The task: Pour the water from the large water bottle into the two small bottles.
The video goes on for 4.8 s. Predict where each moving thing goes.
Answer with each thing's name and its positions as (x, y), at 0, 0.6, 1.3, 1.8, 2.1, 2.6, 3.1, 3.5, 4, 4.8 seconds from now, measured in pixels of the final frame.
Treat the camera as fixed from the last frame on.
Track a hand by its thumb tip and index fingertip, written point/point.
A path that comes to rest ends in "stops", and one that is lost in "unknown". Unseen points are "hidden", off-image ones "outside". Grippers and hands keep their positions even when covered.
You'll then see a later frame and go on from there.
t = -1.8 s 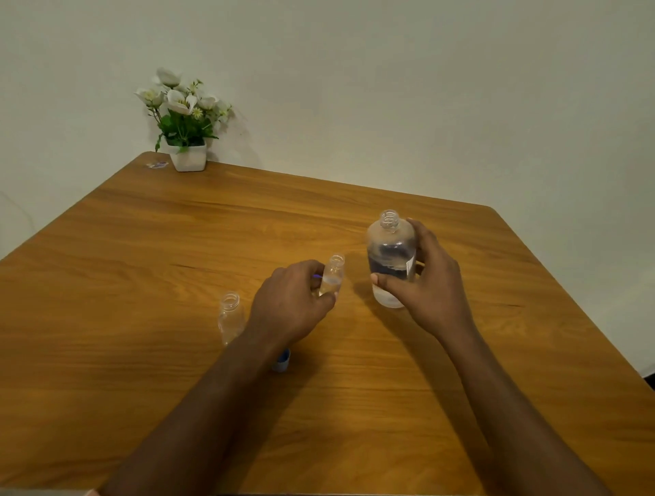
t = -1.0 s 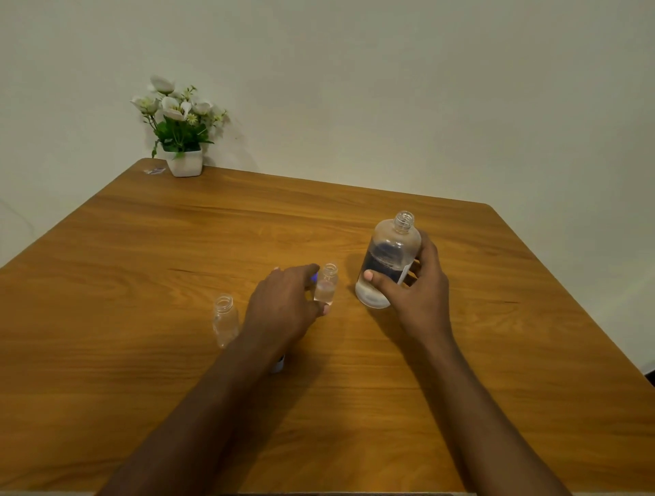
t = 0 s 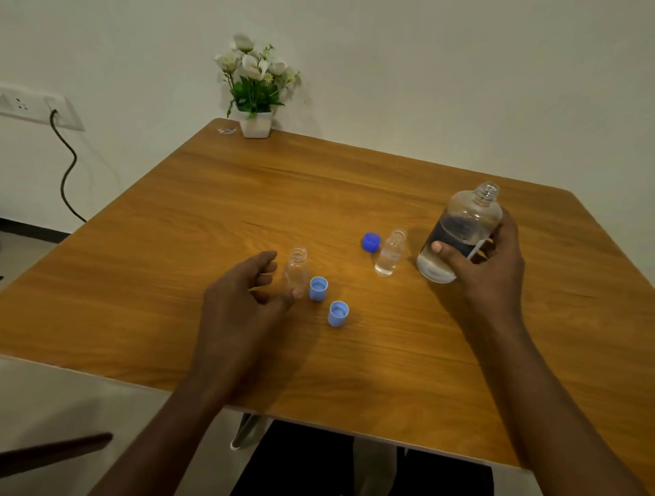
large clear water bottle: (460, 234) (460, 235) (464, 236) (506, 249) (518, 264) stops
small clear bottle: (296, 272) (297, 273) (414, 249) (449, 249) (457, 265) (456, 271) (451, 271) (448, 273) stops
left hand: (300, 289)/(276, 244) (305, 285)/(289, 257) (418, 263)/(416, 236) (451, 260)/(445, 249) (461, 277)/(446, 268) (462, 284)/(455, 267) (457, 282)/(452, 267) (453, 283)/(450, 263) (449, 283)/(453, 260) (448, 282)/(450, 258)
right hand: (434, 242)/(485, 201) (433, 243)/(487, 203) (438, 243)/(488, 203) (483, 271)/(531, 208) (498, 292)/(535, 223) (508, 290)/(524, 226) (513, 290)/(523, 225) (518, 289)/(521, 225) (518, 290)/(518, 226) (520, 285)/(517, 221)

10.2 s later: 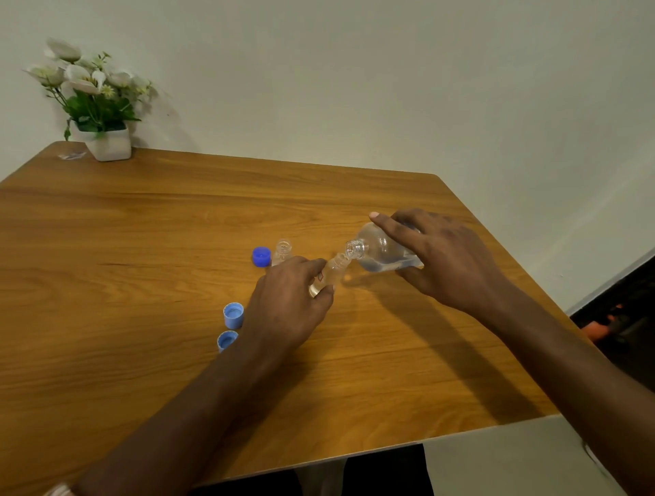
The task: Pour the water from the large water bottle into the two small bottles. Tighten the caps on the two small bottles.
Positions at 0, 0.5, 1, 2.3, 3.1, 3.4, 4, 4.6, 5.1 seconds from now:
large clear water bottle: (388, 248) (384, 250) (380, 239) (371, 234) stops
small clear bottle: (329, 274) (327, 272) (330, 272) (326, 287) stops
light blue cap: (226, 341) (226, 341) (226, 341) (226, 341) (226, 341) (229, 344) (332, 321) (363, 269) (345, 263)
left hand: (333, 282)/(333, 271) (334, 280)/(328, 274) (335, 281)/(331, 276) (316, 306)/(307, 267) (177, 329)/(187, 304) (167, 336)/(183, 309) (275, 350)/(285, 329) (336, 301)/(324, 266) (333, 297)/(335, 284)
right hand: (396, 269)/(378, 212) (389, 272)/(379, 210) (359, 257)/(397, 193) (343, 282)/(412, 226) (235, 369)/(245, 334) (198, 366)/(213, 346) (315, 336)/(323, 312) (359, 276)/(363, 252) (345, 267)/(344, 245)

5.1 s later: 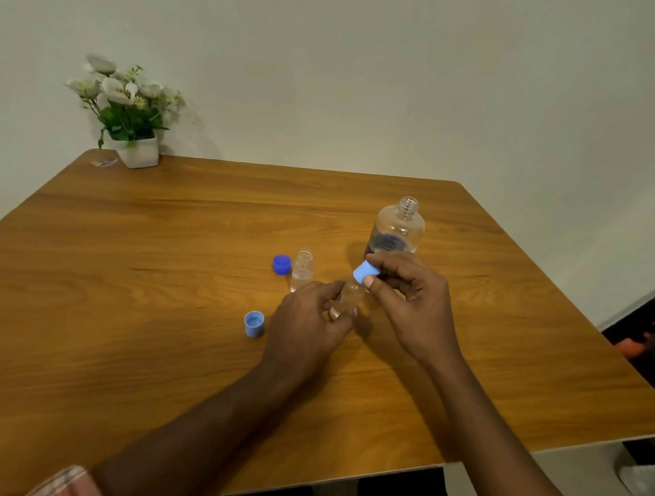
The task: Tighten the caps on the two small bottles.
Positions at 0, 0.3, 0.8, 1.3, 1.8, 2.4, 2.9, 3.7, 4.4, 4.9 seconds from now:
light blue cap: (365, 272) (367, 272) (363, 279) (365, 275) (366, 278) (365, 279) (364, 280) (363, 282) (361, 282) (349, 287)
left hand: (354, 308)/(357, 295) (347, 310)/(351, 298) (347, 316)/(345, 306) (344, 314)/(345, 309) (345, 316)/(346, 304) (344, 317)/(344, 309) (346, 317)/(350, 301) (348, 319)/(355, 290) (347, 319)/(354, 303) (345, 323)/(348, 310)
right hand: (367, 278)/(367, 256) (372, 273)/(371, 249) (361, 268)/(369, 273) (373, 274)/(365, 256) (378, 258)/(370, 255) (371, 265)/(368, 268) (362, 282)/(366, 270) (361, 285)/(360, 258) (362, 286)/(360, 261) (339, 316)/(351, 269)

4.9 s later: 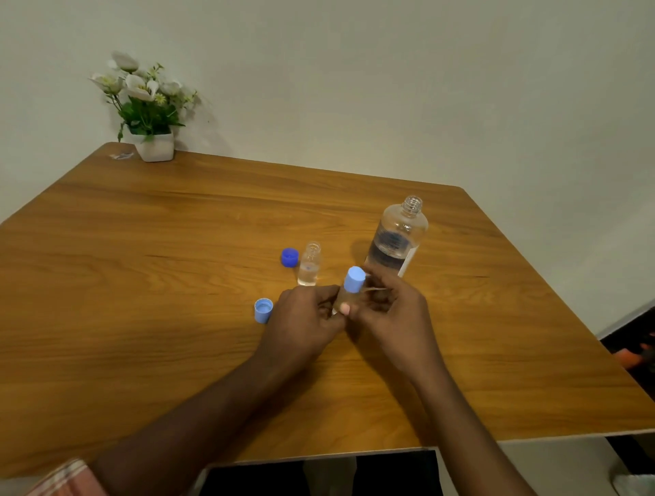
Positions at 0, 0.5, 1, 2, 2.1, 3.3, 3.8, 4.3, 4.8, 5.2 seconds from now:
small clear bottle: (347, 299) (322, 302) (250, 266) (233, 271) stops
light blue cap: (354, 279) (328, 279) (255, 240) (232, 248) stops
light blue cap: (263, 310) (263, 310) (263, 310) (266, 308) (268, 308) (337, 245) (326, 244) (324, 247) stops
left hand: (350, 312)/(353, 300) (296, 352)/(305, 319) (261, 350)/(279, 346) (242, 351)/(272, 334) (242, 349)/(268, 331) (316, 277)/(312, 257) (314, 277)/(316, 263) (315, 278)/(311, 272) (314, 279)/(314, 268) (314, 281)/(312, 275)
right hand: (344, 306)/(357, 262) (312, 313)/(324, 281) (241, 275)/(252, 263) (253, 313)/(273, 286) (261, 314)/(268, 301) (339, 247)/(340, 229) (330, 249)/(329, 224) (330, 229)/(329, 220) (322, 239)/(326, 218) (321, 245)/(326, 222)

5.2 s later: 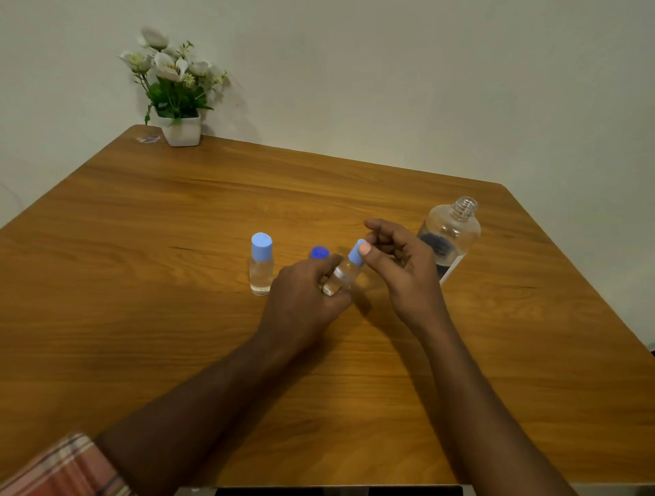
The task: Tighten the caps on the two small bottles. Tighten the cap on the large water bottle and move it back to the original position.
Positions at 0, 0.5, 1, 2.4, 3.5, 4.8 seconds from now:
small clear bottle: (342, 274) (342, 275) (338, 275) (286, 284) stops
light blue cap: (359, 252) (362, 252) (353, 252) (288, 260) stops
dark blue cap: (319, 253) (319, 253) (319, 253) (319, 255) (473, 289) (462, 195)
left hand: (348, 286)/(345, 279) (349, 285)/(345, 276) (343, 286)/(339, 280) (333, 347)/(341, 316) (407, 294)/(408, 273) (436, 288)/(421, 236)
right hand: (359, 247)/(364, 221) (362, 252)/(365, 224) (351, 253)/(353, 225) (311, 260)/(333, 240) (475, 289)/(482, 267) (460, 200)/(460, 188)

